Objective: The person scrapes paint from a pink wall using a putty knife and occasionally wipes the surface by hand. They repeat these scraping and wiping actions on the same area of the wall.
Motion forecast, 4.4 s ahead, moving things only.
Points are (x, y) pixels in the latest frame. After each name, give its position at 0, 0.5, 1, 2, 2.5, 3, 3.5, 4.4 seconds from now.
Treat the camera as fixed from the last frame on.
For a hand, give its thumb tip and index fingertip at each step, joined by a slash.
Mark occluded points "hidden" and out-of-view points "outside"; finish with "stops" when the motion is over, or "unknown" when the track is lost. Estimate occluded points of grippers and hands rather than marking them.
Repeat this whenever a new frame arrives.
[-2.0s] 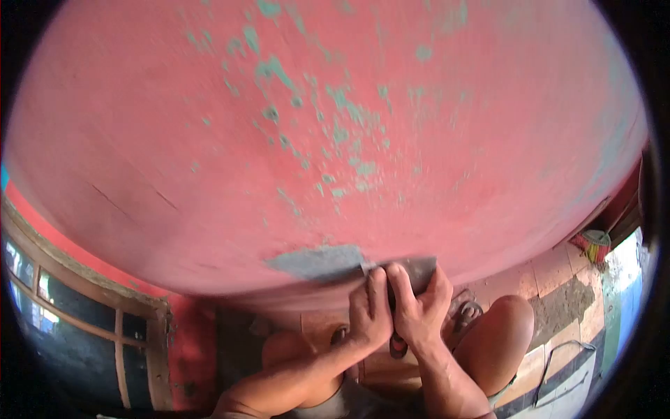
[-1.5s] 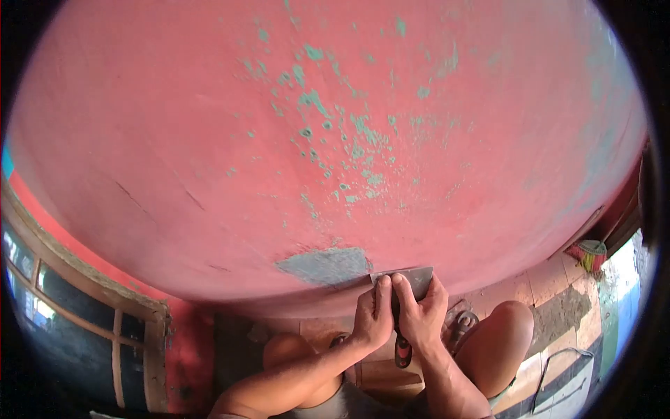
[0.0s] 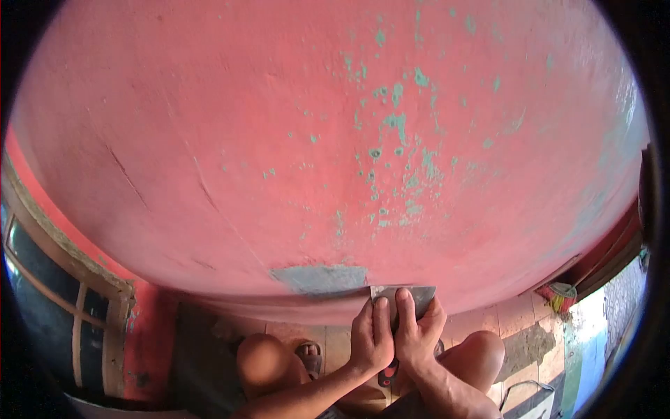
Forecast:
left hand: (383, 301)/(392, 303) (380, 300)/(388, 304) (378, 301)/(389, 304) (382, 310)/(382, 292) (376, 296)/(385, 301) stops

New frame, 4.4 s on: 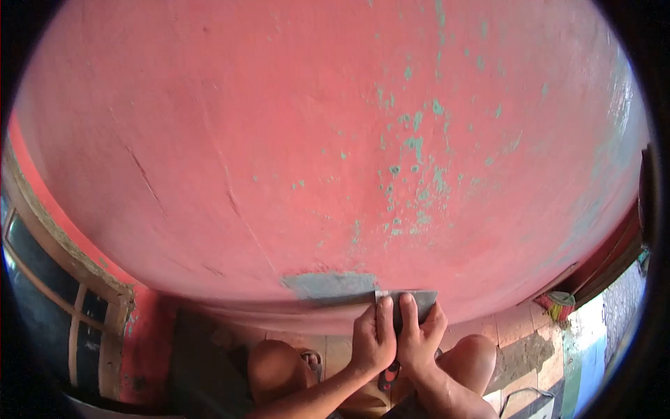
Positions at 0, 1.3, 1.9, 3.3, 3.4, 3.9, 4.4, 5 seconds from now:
left hand: (387, 301)/(394, 308) (387, 294)/(393, 305) (388, 323)/(397, 328) (385, 319)/(387, 323) (387, 315)/(389, 316) (383, 320)/(390, 322) (378, 318)/(387, 319) (377, 312)/(387, 315)
right hand: (409, 294)/(407, 297) (409, 294)/(408, 295) (407, 297)/(405, 300) (406, 299)/(401, 303) (407, 293)/(403, 299) (396, 306)/(399, 308) (396, 310)/(393, 313) (394, 307)/(387, 313)

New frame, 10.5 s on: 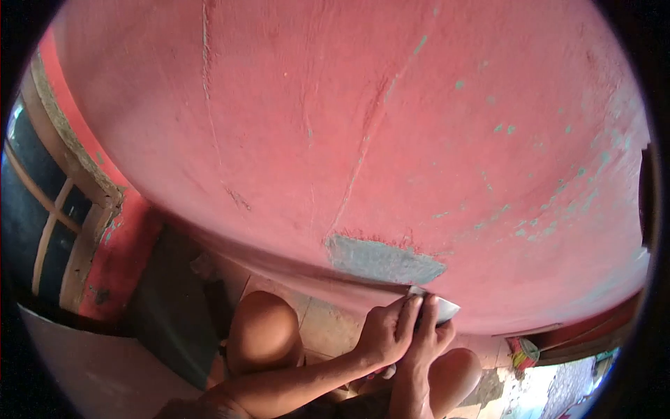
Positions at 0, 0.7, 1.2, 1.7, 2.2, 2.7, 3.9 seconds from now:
putty knife with red and black handle: (420, 325) (414, 326) (414, 323) (417, 322) (419, 323) (417, 321) (525, 338)
left hand: (417, 300)/(416, 308) (416, 300)/(416, 305) (414, 299)/(413, 304) (415, 298)/(410, 309) (414, 300)/(412, 309) (415, 298)/(408, 308) (393, 344)/(428, 309)
right hand: (434, 296)/(422, 297) (433, 297)/(420, 302) (430, 296)/(420, 303) (432, 297)/(421, 306) (430, 299)/(423, 304) (430, 296)/(422, 302) (539, 328)/(529, 326)

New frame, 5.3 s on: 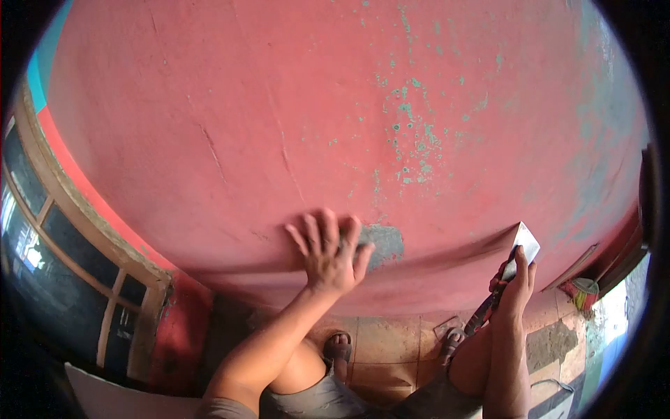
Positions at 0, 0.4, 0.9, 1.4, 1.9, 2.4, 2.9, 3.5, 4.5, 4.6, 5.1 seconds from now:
putty knife with red and black handle: (511, 269) (509, 268) (450, 307) (417, 289) (421, 276) (424, 279) (425, 278) (428, 278) stops
left hand: (368, 245)/(346, 213) (376, 332)/(395, 298) (412, 309)/(417, 293) (401, 269)/(405, 280) (411, 255)/(415, 267) (411, 255)/(418, 269) (413, 254)/(421, 262) stops
right hand: (522, 247)/(519, 254) (520, 247)/(517, 253) (458, 276)/(454, 274) (427, 256)/(425, 256) (434, 250)/(431, 250) (434, 249)/(432, 252) (435, 247)/(434, 247) (439, 247)/(436, 248) stops

